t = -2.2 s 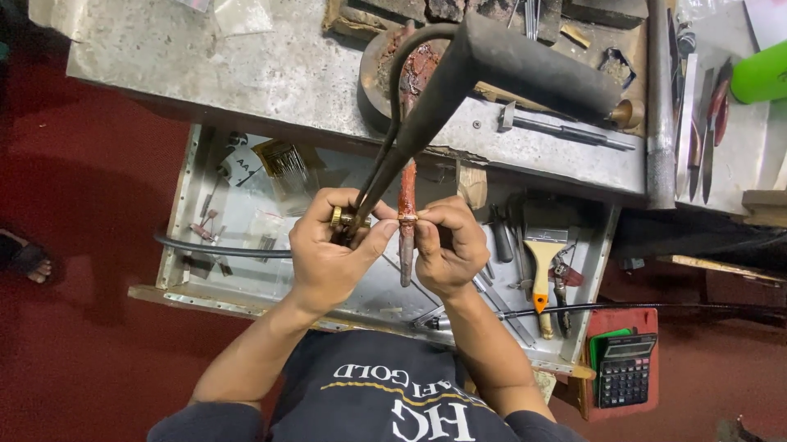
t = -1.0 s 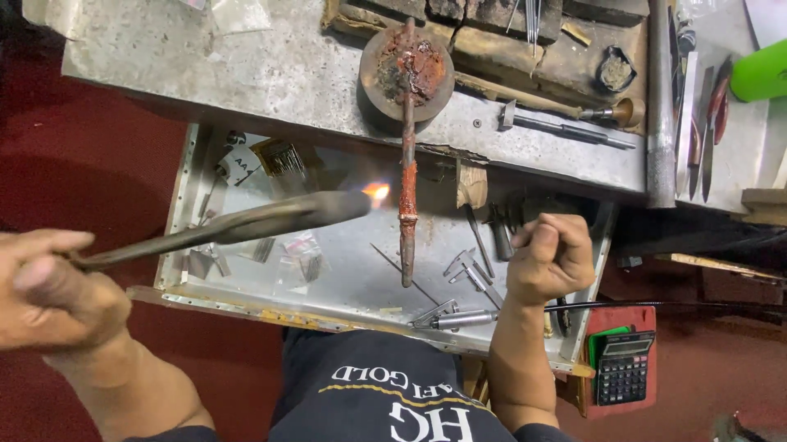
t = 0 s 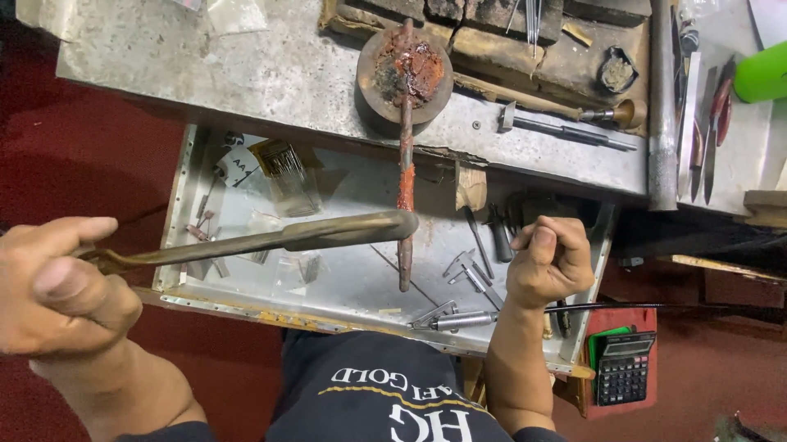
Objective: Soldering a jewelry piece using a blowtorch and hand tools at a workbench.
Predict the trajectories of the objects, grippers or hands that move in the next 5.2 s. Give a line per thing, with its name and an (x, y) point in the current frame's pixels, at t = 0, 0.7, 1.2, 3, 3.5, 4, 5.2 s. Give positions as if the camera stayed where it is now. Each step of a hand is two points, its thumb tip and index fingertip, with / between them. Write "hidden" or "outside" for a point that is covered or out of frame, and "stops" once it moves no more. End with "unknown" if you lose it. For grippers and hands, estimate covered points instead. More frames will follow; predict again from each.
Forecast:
gas blowtorch: (252, 243) (231, 265) (261, 261) hidden (145, 271) (205, 234) (183, 224)
thin metal needle file: (414, 285) (414, 285) (414, 285) (414, 285) (415, 279) hidden (508, 241)
small steel hammer: (557, 130) (557, 130) (557, 130) (587, 129) (577, 133) stops
left hand: (35, 264)/(100, 228) (19, 299)/(77, 245) (65, 285)/(111, 224) unknown
right hand: (547, 227)/(541, 223) (538, 225)/(530, 222) (536, 225)/(529, 221) (636, 151)/(621, 133) (423, 301)/(437, 291) (489, 245)/(491, 246) (480, 242)/(475, 235)

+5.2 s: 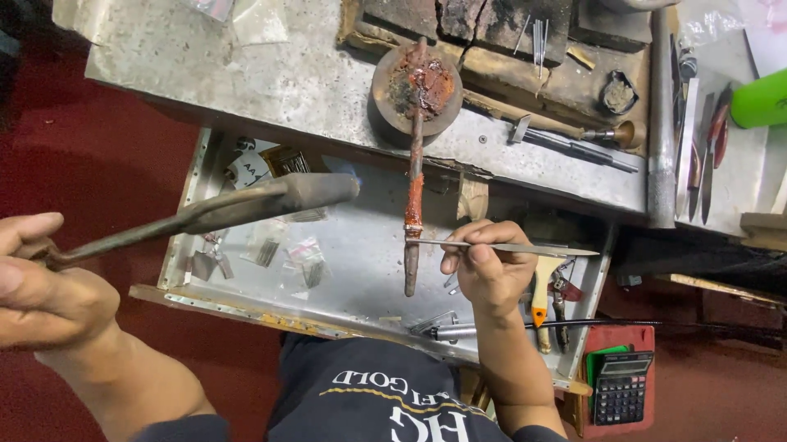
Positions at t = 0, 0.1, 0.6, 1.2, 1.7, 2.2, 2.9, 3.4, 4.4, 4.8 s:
gas blowtorch: (184, 221) (185, 223) (188, 232) (184, 235) (182, 229) (190, 233) (194, 234) (189, 233) stops
thin metal needle file: (502, 247) (502, 246) (499, 241) (504, 249) (522, 235) (531, 205) (533, 208) (497, 229) (508, 243) (504, 243)
left hand: outside/(52, 223) outside/(55, 222) outside/(65, 232) outside/(61, 239) outside/(58, 233) (3, 276)/(64, 232) (4, 275)/(66, 229) (2, 276)/(63, 236) stops
right hand: (475, 249)/(471, 241) (476, 246)/(469, 240) (473, 241)/(467, 238) (481, 248)/(473, 245) (496, 234)/(489, 235) (466, 217)/(463, 211) (465, 220)/(465, 216) (472, 230)/(469, 226) (484, 247)/(480, 240) (479, 246)/(475, 241)

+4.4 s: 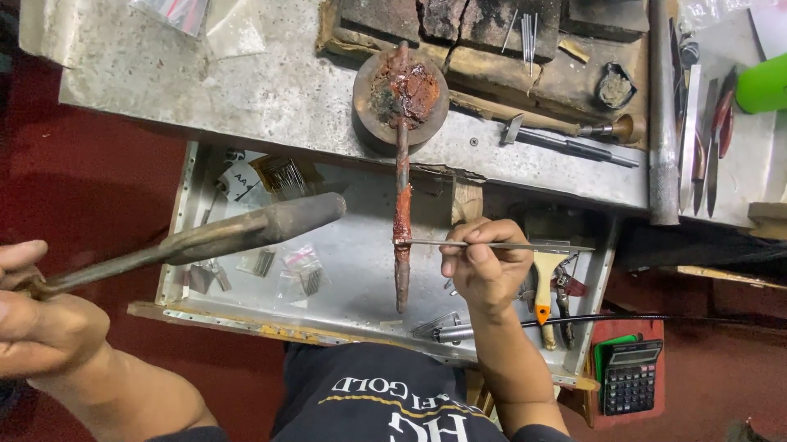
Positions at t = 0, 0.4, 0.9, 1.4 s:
gas blowtorch: (170, 249) (172, 252) (174, 252) (56, 157)
thin metal needle file: (497, 244) (493, 245) (494, 248) (525, 257)
left hand: outside/(43, 264) outside/(45, 260) outside/(44, 263) outside/(4, 196)
right hand: (474, 248)/(470, 241) (470, 247)/(465, 242) (467, 248)/(467, 243) (491, 255)/(490, 253)

